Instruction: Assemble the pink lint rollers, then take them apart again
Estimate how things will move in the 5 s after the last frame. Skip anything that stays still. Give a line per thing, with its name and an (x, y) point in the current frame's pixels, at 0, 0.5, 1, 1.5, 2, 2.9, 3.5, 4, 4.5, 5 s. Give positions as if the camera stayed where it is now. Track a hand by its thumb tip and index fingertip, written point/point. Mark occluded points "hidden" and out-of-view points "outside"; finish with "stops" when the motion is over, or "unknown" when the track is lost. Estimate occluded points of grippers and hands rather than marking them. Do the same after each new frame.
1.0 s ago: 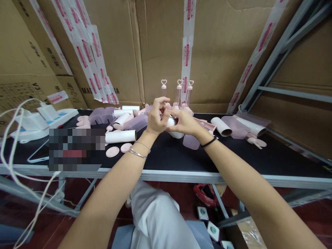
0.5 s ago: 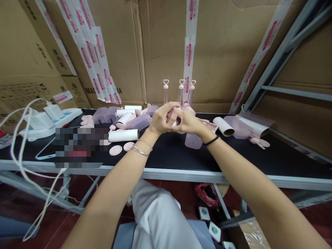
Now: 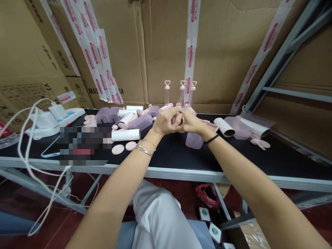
white lint roll: (178, 125) (178, 125) (178, 125) (180, 125) (180, 126) (181, 109) (173, 112) stops
pink lint roller frame: (177, 119) (177, 120) (174, 111) (175, 118) (176, 117) hidden hidden hidden hidden hidden
left hand: (180, 115)/(182, 115) (181, 117)/(183, 115) (175, 112)/(176, 105) (177, 116)/(182, 112) (174, 118)/(179, 115) (183, 118)/(176, 102) (176, 120)/(173, 101) (175, 120)/(173, 102) (175, 121)/(174, 103) (174, 122)/(174, 104)
right hand: (172, 131)/(171, 123) (174, 131)/(172, 123) (170, 127)/(171, 120) (174, 133)/(177, 124) (177, 134)/(178, 124) (180, 113)/(181, 103) (183, 107)/(180, 109) (183, 109)/(181, 111) (186, 108)/(186, 109) (185, 112)/(185, 114)

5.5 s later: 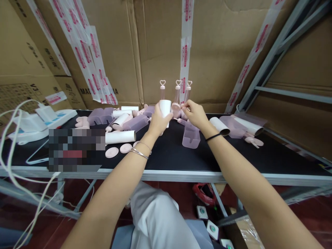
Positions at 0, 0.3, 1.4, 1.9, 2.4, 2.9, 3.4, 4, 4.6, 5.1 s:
white lint roll: (165, 111) (155, 110) (154, 111) (151, 112) (157, 120) (161, 125) (161, 125) (161, 125) (161, 125) hidden
pink lint roller with heart handle: (187, 96) (187, 96) (187, 96) (187, 96) (187, 96) (187, 96) (187, 96) (187, 96) (189, 114) (189, 97)
white lint roll: hidden hidden hidden hidden hidden hidden hidden hidden (188, 116) (182, 97)
translucent purple roller cover: hidden hidden hidden (186, 114) (186, 114) (186, 114) (186, 114) (186, 114) (187, 117) (181, 99)
left hand: (170, 115)/(163, 103) (158, 105)/(153, 106) (156, 107)/(149, 107) (158, 114)/(148, 107) (157, 118)/(153, 111) (156, 115)/(158, 110) (156, 116)/(159, 111) (157, 116)/(161, 113) (167, 120)/(166, 118) unknown
right hand: (183, 109)/(182, 111) (171, 120)/(166, 121) (170, 123)/(168, 125) (166, 131)/(157, 131) (171, 123)/(171, 125) (190, 106)/(193, 109) (203, 107)/(199, 106) (192, 110)/(188, 108) (193, 115)/(196, 116) (194, 92)/(192, 101)

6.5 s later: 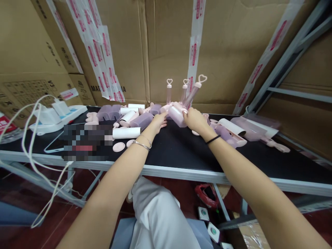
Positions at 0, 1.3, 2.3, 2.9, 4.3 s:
pink lint roller with heart handle: (180, 113) (184, 93) (168, 108) (169, 105) (179, 112)
white lint roll: (177, 116) (177, 97) (161, 110) (175, 112) (184, 121)
translucent purple roller cover: (176, 117) (177, 122) (190, 127) (194, 127) (194, 127)
left hand: (168, 111)/(168, 115) (165, 104)/(176, 114) (164, 99)/(164, 101) (170, 102)/(166, 97) (181, 111)/(181, 108)
right hand: (184, 112)/(185, 114) (191, 100)/(186, 106) (183, 120)/(182, 122) (172, 116)/(174, 108) (176, 124)/(173, 113)

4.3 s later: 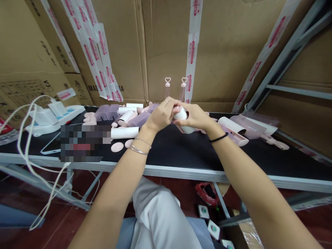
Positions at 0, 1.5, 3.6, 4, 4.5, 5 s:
pink lint roller with heart handle: (177, 111) (174, 128) (171, 128) (171, 128) (172, 124) (170, 111)
white lint roll: (183, 120) (186, 108) (155, 111) (173, 115) (179, 116) (175, 123)
pink round end cap: hidden (191, 99) (166, 122) (169, 125) (174, 129) (178, 133)
left hand: (180, 110)/(179, 107) (182, 123)/(179, 107) (152, 102)/(154, 105) (165, 116)/(168, 113) (165, 126)/(167, 125) (167, 115)/(172, 111)
right hand: (175, 123)/(172, 113) (180, 110)/(183, 101) (175, 121)/(174, 123) (180, 116)/(179, 118) (182, 113)/(179, 113) (180, 110)/(175, 111)

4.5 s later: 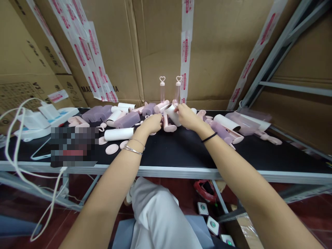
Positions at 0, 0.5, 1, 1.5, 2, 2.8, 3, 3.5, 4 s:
pink lint roller with heart handle: (168, 124) (164, 111) (166, 114) (168, 118) (168, 119) (184, 123) (191, 137) stops
white lint roll: (174, 116) (168, 122) stops
pink lint roller with heart handle: (176, 102) (176, 102) (176, 102) (176, 102) (176, 102) (176, 102) (176, 102) (174, 101) (171, 90)
translucent purple roller cover: hidden hidden hidden hidden hidden (176, 109) (176, 109) (173, 102) (170, 94)
left hand: (161, 126)/(162, 125) (162, 115)/(166, 111) (165, 116)/(169, 111) (163, 120)/(164, 121) (165, 122)/(163, 122) (163, 116)/(160, 105) (163, 115)/(162, 104) (155, 114)/(163, 102) (156, 115)/(162, 98)
right hand: (177, 112)/(173, 112) (175, 109)/(170, 111) (171, 117)/(171, 122) (173, 120)/(174, 125) (174, 121)/(175, 126) (188, 112)/(187, 110) (190, 104)/(187, 105) (173, 104)/(175, 104) (183, 87)/(181, 94)

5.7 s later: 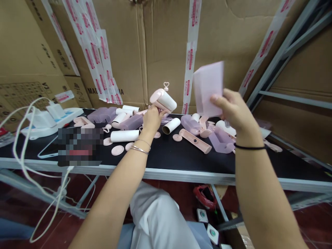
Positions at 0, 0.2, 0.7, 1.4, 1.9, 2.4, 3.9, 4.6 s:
white lint roll: (171, 126) (171, 126) (176, 117) (180, 115) (180, 115) (180, 115) hidden hidden
pink lint roller with heart handle: (163, 101) (153, 94) (153, 95) (141, 91) (6, 16) (129, 89) (178, 109) (173, 114)
translucent purple roller cover: (190, 124) (190, 124) (189, 116) (192, 115) (192, 115) (192, 115) hidden hidden
translucent purple roller cover: (209, 89) (176, 144) (173, 127) (179, 125) (179, 125) (179, 125) (179, 125) hidden
pink round end cap: (118, 150) (118, 150) (118, 150) (118, 150) (112, 152) (164, 135) stops
pink round end cap: (129, 147) (129, 147) (129, 147) (129, 147) (147, 136) (160, 127) (167, 129) (167, 129)
left hand: (165, 110)/(159, 109) (158, 103)/(151, 105) (159, 103)/(153, 105) (150, 95)/(146, 101) (4, 14)/(60, 72) (150, 106)/(140, 116) (178, 115)/(173, 103) (168, 109)/(169, 105)
right hand: (205, 97)/(199, 97) (178, 149)/(181, 137) (176, 131)/(179, 123) (156, 142)/(148, 141) (124, 156)/(107, 160) (171, 132)/(157, 130) (179, 117)/(181, 109) (170, 125)/(172, 115)

